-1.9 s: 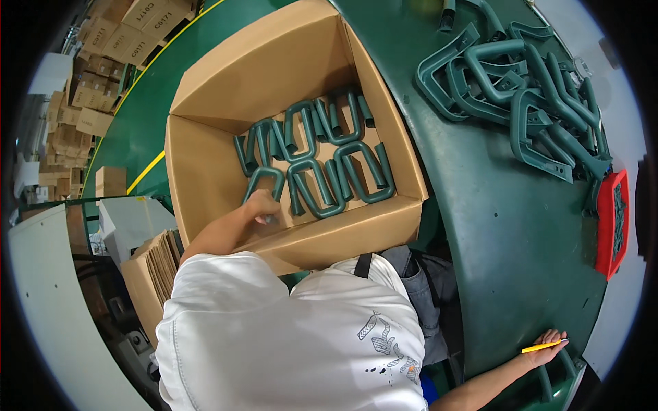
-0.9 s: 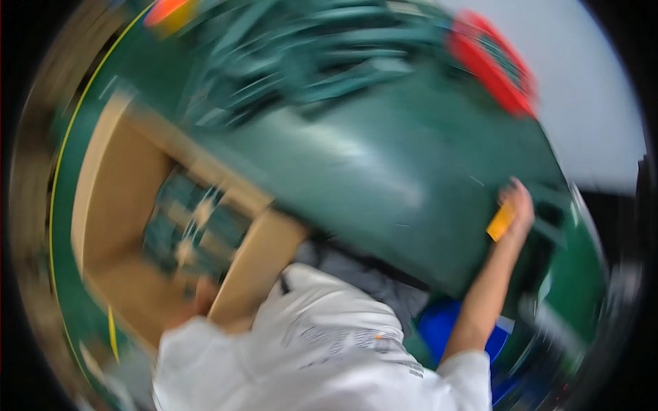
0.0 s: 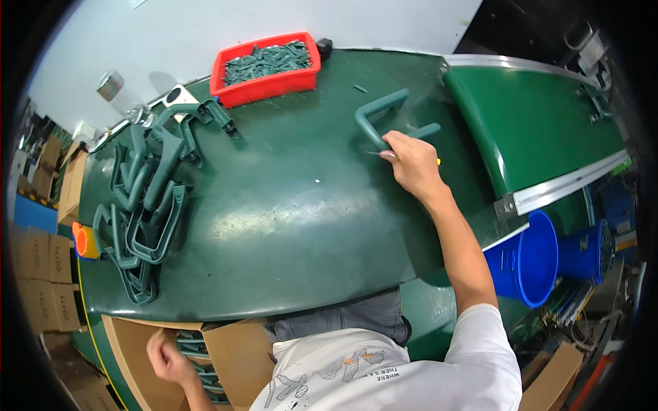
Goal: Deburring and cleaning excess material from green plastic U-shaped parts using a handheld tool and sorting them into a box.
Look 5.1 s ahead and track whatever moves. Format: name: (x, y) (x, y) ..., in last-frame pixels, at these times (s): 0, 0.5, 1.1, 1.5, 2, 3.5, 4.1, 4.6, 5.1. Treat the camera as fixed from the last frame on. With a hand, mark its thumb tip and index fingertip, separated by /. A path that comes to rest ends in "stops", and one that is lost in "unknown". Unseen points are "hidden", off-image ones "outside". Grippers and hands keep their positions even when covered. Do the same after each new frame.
yellow utility knife: (411, 157) (389, 184) (344, 208) (337, 208) (311, 208) (302, 237) (310, 158) (317, 185) (323, 176)
green plastic U-shaped part: (389, 121) (322, 186) (273, 209) (261, 184) (210, 224) (208, 221) (219, 218) (221, 142) (231, 137)
left hand: (162, 342)/(161, 335) (301, 173)/(321, 169) (254, 166)/(245, 145) (247, 170)/(240, 148) (206, 163)/(218, 171) (215, 162)/(218, 165) (277, 166)/(288, 173) (283, 179)/(274, 167) (278, 181)/(270, 168)
right hand: (384, 149)/(390, 136) (385, 147)/(367, 160) (320, 173)/(319, 189) (319, 167)/(313, 181) (281, 212)/(283, 200) (286, 233)/(294, 243) (283, 156)/(285, 147) (302, 157)/(298, 175) (307, 179)/(317, 174)

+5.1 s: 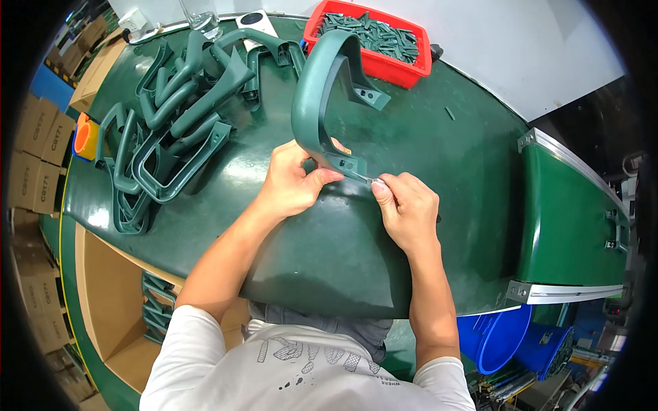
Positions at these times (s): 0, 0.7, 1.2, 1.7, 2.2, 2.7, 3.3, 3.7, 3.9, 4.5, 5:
yellow utility knife: (391, 188) (396, 190) (404, 198) (382, 203) (378, 201) (387, 184) (377, 212) (373, 226) (368, 217) (382, 191) (416, 170)
green plastic U-shaped part: (329, 105) (323, 115) (356, 120) (288, 102) (296, 104) (316, 124) (302, 109) (299, 107) (291, 102) (299, 110) (322, 124)
left hand: (344, 172)/(342, 154) (348, 186)/(348, 166) (365, 199)/(364, 173) (331, 195)/(324, 150) (334, 202)/(329, 156) (343, 221)/(342, 180) (337, 208)/(333, 163) (335, 194)/(329, 151) (330, 176)/(322, 140) (334, 180)/(328, 146) (344, 209)/(342, 165)
right hand: (375, 184)/(384, 182) (387, 182)/(391, 180) (381, 193)/(383, 195) (364, 201)/(370, 200) (363, 201)/(369, 199) (380, 181)/(380, 177) (365, 208)/(369, 224) (345, 227)/(359, 233) (347, 221)/(353, 211) (369, 193)/(380, 185) (413, 165)/(413, 166)

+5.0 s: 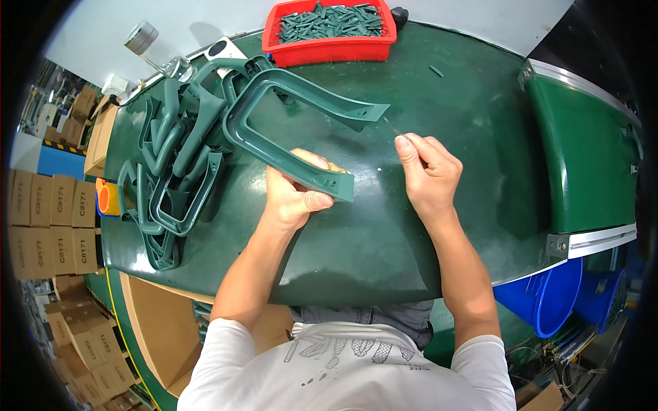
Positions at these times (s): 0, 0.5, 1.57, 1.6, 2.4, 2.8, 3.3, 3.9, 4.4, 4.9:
yellow utility knife: (406, 142) (403, 145) (422, 183) (422, 182) (395, 183) (425, 161) (388, 176) (427, 168) (440, 164) (445, 160)
green plastic U-shaped part: (288, 128) (292, 131) (313, 129) (313, 129) (284, 119) (276, 128) (294, 170) (163, 354) (256, 361) (259, 361)
left hand: (332, 203)/(324, 161) (323, 215)/(319, 170) (320, 228)/(320, 180) (320, 227)/(320, 180) (331, 184)/(318, 152) (347, 203)/(332, 167) (346, 213)/(336, 191) (181, 331)/(183, 335) (256, 350)/(256, 354) (251, 359)/(253, 362)
right hand: (400, 138)/(402, 139) (396, 141)/(399, 142) (418, 134)/(407, 156) (418, 134)/(407, 156) (382, 170)/(378, 185) (426, 126)/(414, 130) (368, 177)/(369, 166) (405, 134)/(397, 123) (425, 123)/(414, 115) (430, 119)/(420, 111)

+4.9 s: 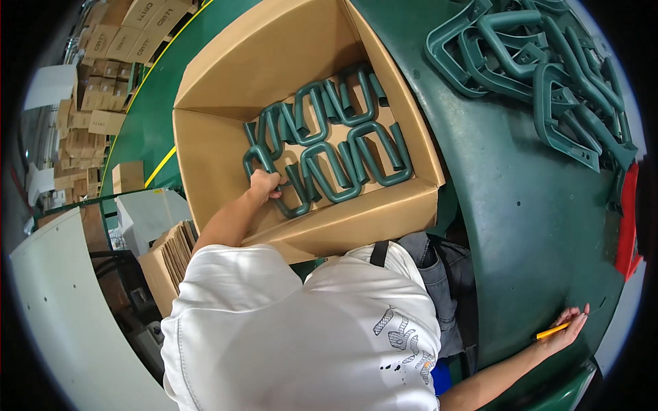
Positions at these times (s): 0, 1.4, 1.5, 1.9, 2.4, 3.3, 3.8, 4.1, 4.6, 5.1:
yellow utility knife: (557, 328) (565, 318) (567, 315) (567, 302) (557, 314) (572, 344) (560, 333) (594, 284) (611, 240) (583, 346)
green plastic U-shaped part: (291, 195) (270, 204) (270, 204) (270, 204) hidden hidden hidden hidden hidden hidden
green plastic U-shaped part: (617, 170) (617, 170) (617, 170) (617, 170) (617, 170) (617, 170) (617, 170) (617, 170) (622, 200) (579, 305)
flat cardboard sheet: (159, 275) (174, 302) (176, 304) (167, 291) (273, 125) (422, 183) stops
left hand: (282, 180)/(278, 182) (184, 270)/(170, 280) (187, 276)/(175, 284) (173, 256)/(167, 253) (330, 170)/(326, 164) (361, 56)/(378, 51) (577, 238)/(587, 247) (571, 282)/(575, 285) (573, 284)/(578, 284) (608, 235)/(604, 227)
right hand: (583, 315)/(586, 302) (587, 303)/(588, 295) (587, 300)/(589, 292) (588, 289)/(590, 278) (580, 299)/(585, 288) (575, 335)/(587, 330) (563, 333)/(568, 330) (597, 275)/(602, 272) (612, 233)/(623, 234) (580, 326)/(599, 319)

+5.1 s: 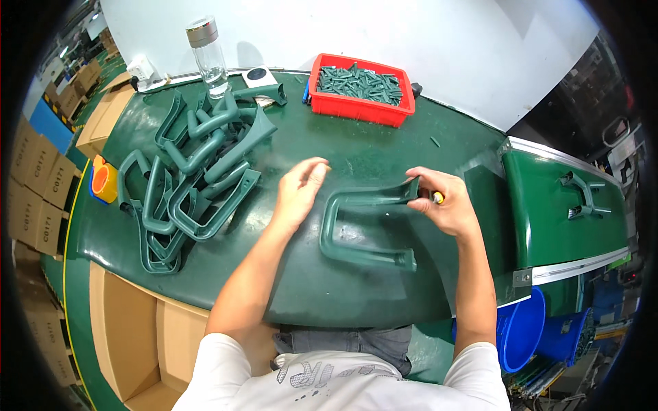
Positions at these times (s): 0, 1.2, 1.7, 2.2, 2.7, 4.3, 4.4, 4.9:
yellow utility knife: (437, 197) (422, 228) (427, 230) (432, 264) (416, 240) (394, 207) (383, 237) (397, 199)
green plastic U-shaped part: (362, 224) (388, 166) (389, 185) (385, 210) (364, 192) (344, 204) (366, 184) (323, 145)
left hand: (323, 165)/(325, 160) (362, 191)/(365, 202) (356, 182)/(352, 185) (403, 252)/(326, 177) (336, 167)/(341, 169) (299, 178)/(325, 166) (339, 188)/(336, 157) (352, 201)/(342, 181)
right hand: (410, 205)/(411, 176) (417, 202)/(428, 180) (437, 203)/(418, 204) (445, 237)/(420, 216) (398, 223)/(404, 200) (373, 191)/(375, 186) (371, 202)/(359, 205) (390, 201)/(393, 193)

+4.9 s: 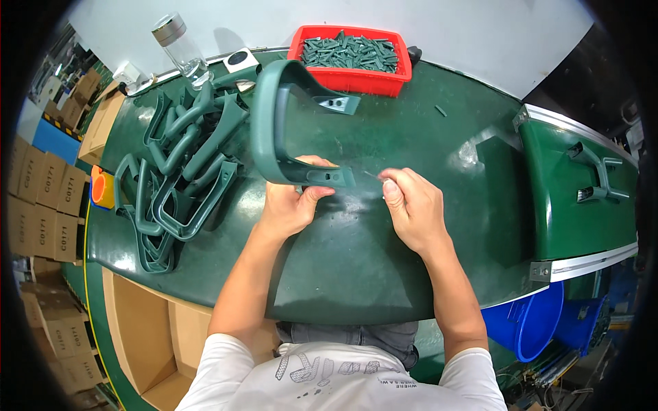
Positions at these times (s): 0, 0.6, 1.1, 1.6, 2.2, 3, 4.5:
yellow utility knife: (389, 183) (396, 205) (393, 209) (384, 218) (385, 214) (385, 227) (426, 176)
green plastic U-shaped part: (293, 128) (314, 137) (266, 146) (271, 149) (282, 153) (287, 154) (317, 176)
left hand: (334, 189)/(324, 166) (341, 203)/(334, 183) (336, 209)/(323, 179) (333, 217)/(324, 184) (337, 222)/(328, 193) (342, 225)/(334, 196) (350, 255)/(351, 218)
right hand: (380, 185)/(385, 175) (373, 200)/(381, 198) (377, 205)/(382, 206) (370, 218)/(373, 216) (369, 213)/(375, 210) (371, 218)/(376, 236) (419, 170)/(422, 168)

